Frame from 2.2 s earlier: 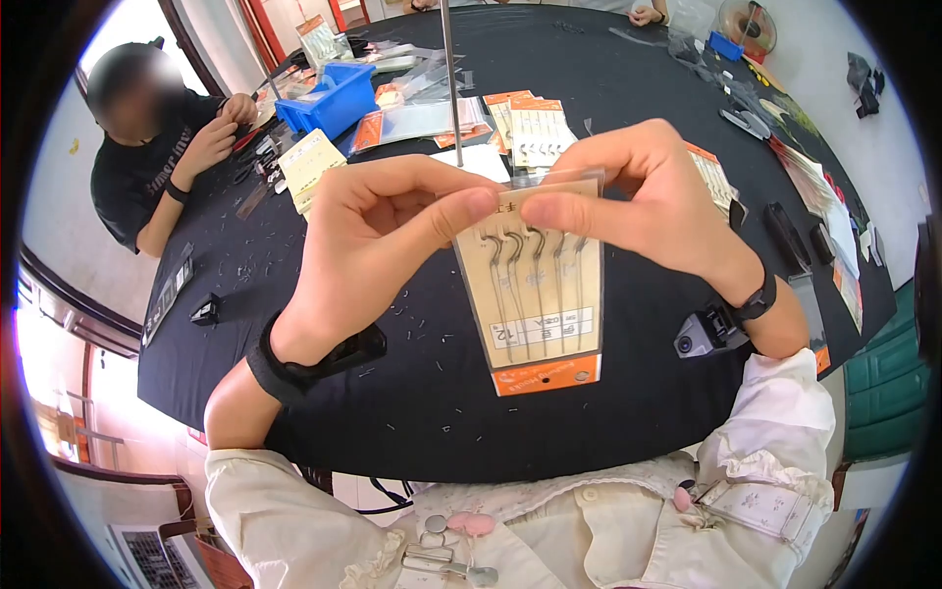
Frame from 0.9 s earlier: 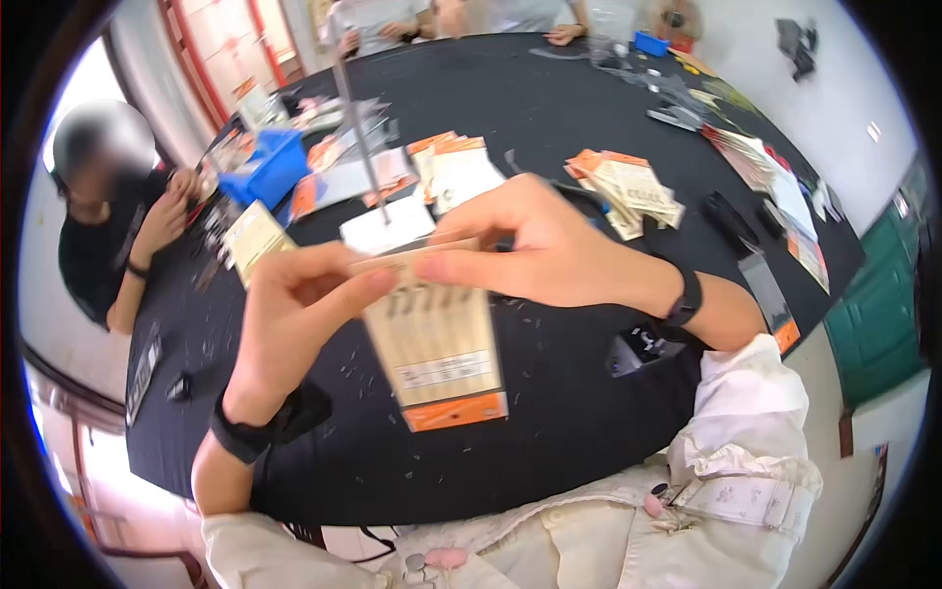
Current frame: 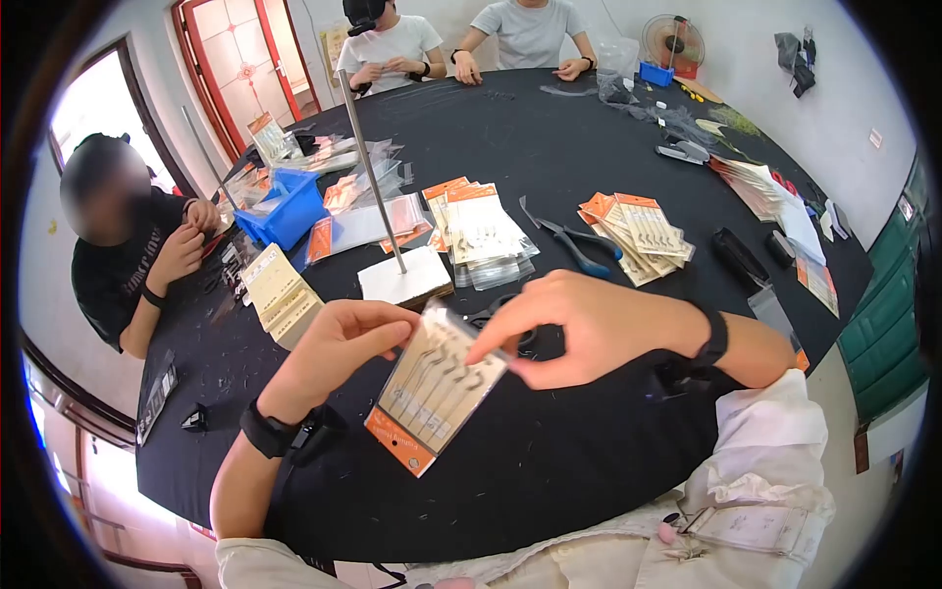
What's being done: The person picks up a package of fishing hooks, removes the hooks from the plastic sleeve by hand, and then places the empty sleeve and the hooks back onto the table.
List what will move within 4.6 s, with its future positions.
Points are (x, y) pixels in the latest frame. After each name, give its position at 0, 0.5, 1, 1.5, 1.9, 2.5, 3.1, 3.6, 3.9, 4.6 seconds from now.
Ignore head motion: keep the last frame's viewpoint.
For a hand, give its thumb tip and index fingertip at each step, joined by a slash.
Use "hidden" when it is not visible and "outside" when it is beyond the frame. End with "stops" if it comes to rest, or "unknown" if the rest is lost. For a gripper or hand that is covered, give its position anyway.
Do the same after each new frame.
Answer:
fishing hook package with orange header: (434, 390) (648, 196) (653, 226) stops
left hand: (403, 326)/(418, 323) (427, 349)/(439, 361) (423, 357)/(428, 342) (429, 363)/(434, 340) (428, 363)/(435, 339) (430, 365)/(435, 340) (428, 364)/(433, 338) (427, 363)/(433, 341) (425, 362)/(432, 339) (428, 362)/(435, 320)
right hand: (522, 360)/(483, 359) (675, 232)/(675, 228) (567, 287)/(567, 273) (547, 281)/(548, 278) stops

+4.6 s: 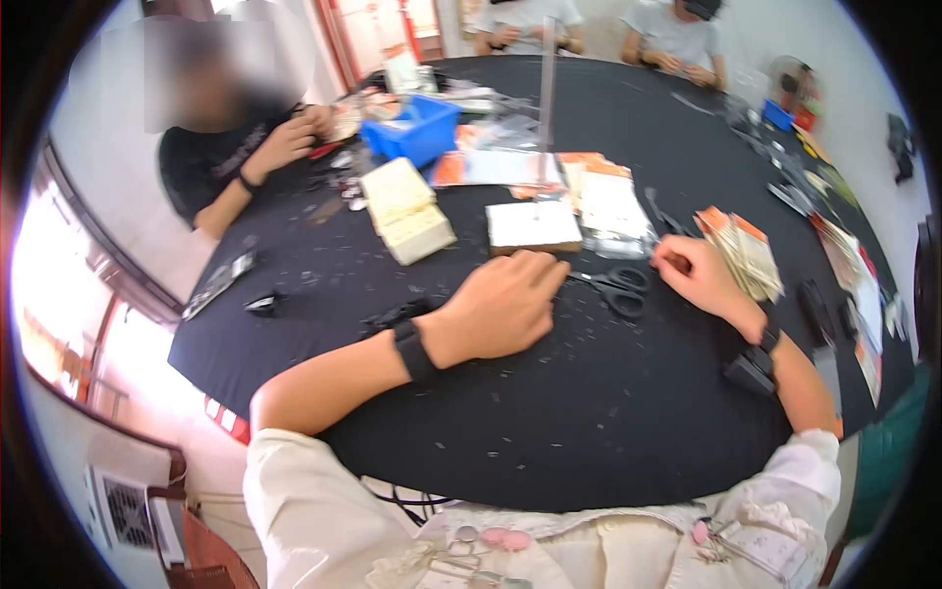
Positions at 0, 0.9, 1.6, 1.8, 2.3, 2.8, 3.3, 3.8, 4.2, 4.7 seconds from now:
left hand: (542, 307)/(562, 269) (533, 269)/(544, 255) (547, 271)/(543, 266) (544, 272)/(543, 267) (543, 273)/(542, 267) (544, 273)/(547, 266) (543, 275)/(543, 270) (537, 281)/(535, 275) (535, 265)/(531, 255) (540, 228)/(520, 236)

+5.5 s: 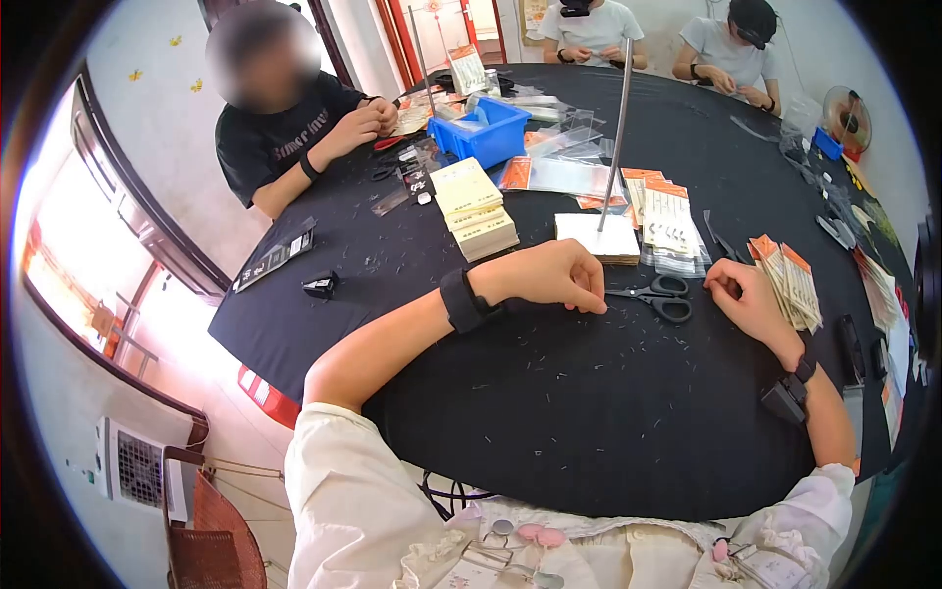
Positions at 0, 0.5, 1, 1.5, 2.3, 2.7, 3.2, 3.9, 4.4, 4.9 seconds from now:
black scissors: (656, 296) (656, 296) (656, 296) (656, 296) (656, 296) (656, 296) (688, 302) hidden hidden (747, 264)
fishing hook package with orange header: (668, 218) (668, 218) (668, 218) (668, 218) (668, 218) (668, 218) (668, 218) (668, 218) (668, 222) (649, 400)
left hand: (602, 311)/(594, 310) (601, 295)/(596, 310) (594, 320)/(589, 315) (598, 313)/(584, 305) (612, 302)/(589, 314) (627, 256)/(628, 246) outside outside (647, 338)/(633, 307) (629, 277)/(630, 262)
right hand: (713, 285)/(713, 286) (714, 288)/(711, 285) (714, 288)/(711, 286) (714, 286)/(712, 286) (713, 288)/(712, 286) (705, 288)/(706, 283) (693, 313)/(699, 294) (710, 268)/(709, 253) (697, 263)/(697, 259) (745, 386)/(737, 385)

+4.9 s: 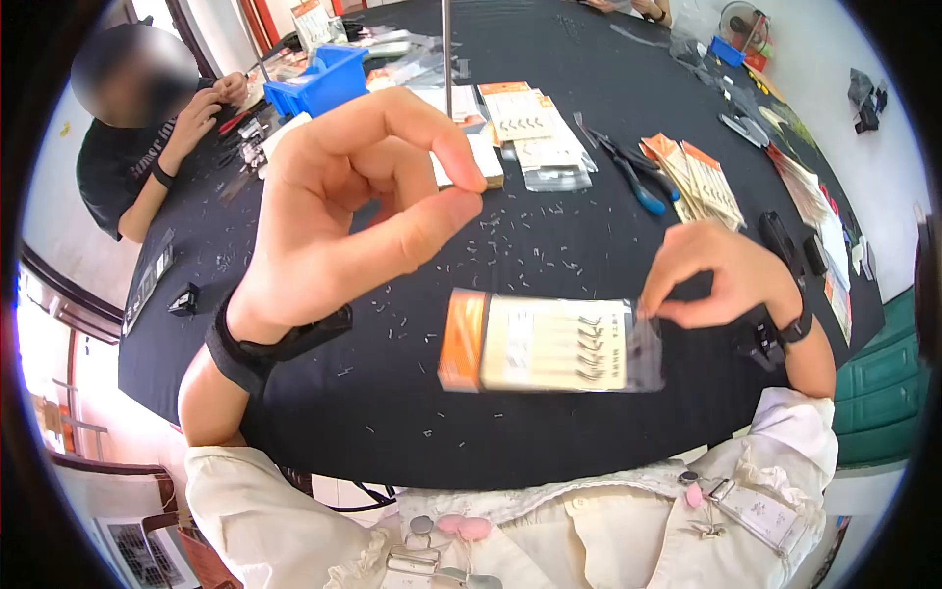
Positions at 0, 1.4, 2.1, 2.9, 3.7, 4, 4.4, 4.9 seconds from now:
fishing hook package with orange header: (548, 343) (530, 355) (536, 370) (533, 383) (579, 362) (587, 336) (588, 337) (584, 328)
left hand: (447, 207)/(440, 186) (479, 275)/(476, 268) (506, 360)/(522, 319) (507, 368)/(540, 276) (499, 336)/(523, 296) (494, 348)/(510, 296) (491, 342)/(505, 291) (492, 341)/(500, 291)
right hand: (665, 310)/(654, 311) (570, 285)/(587, 273) (556, 292)/(574, 282) (555, 301)/(565, 303) (543, 278)/(541, 263) (521, 274)/(517, 260) (512, 275)/(514, 266) (504, 268)/(503, 259)

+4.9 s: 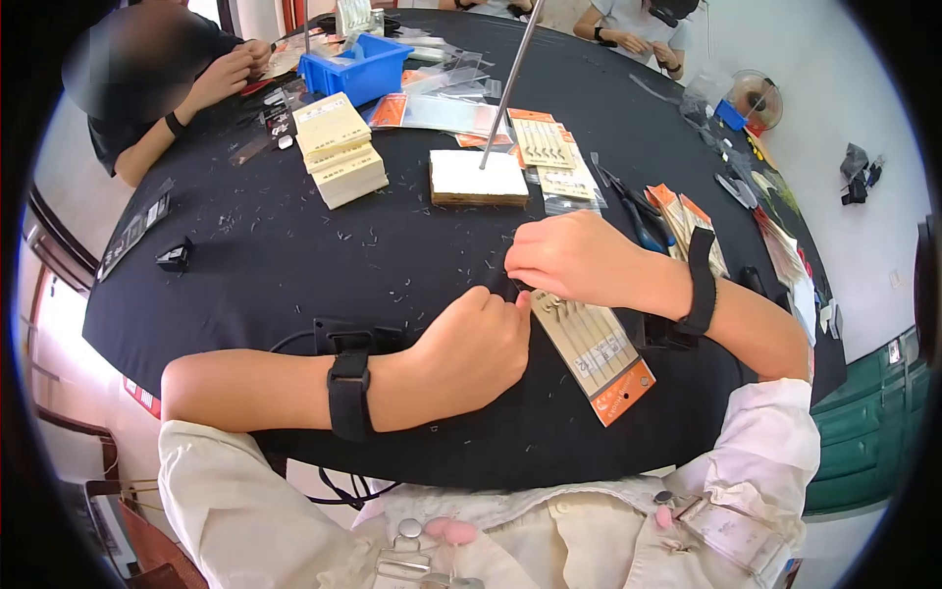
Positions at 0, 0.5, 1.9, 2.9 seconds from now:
fishing hook package with orange header: (587, 345) (585, 308) stops

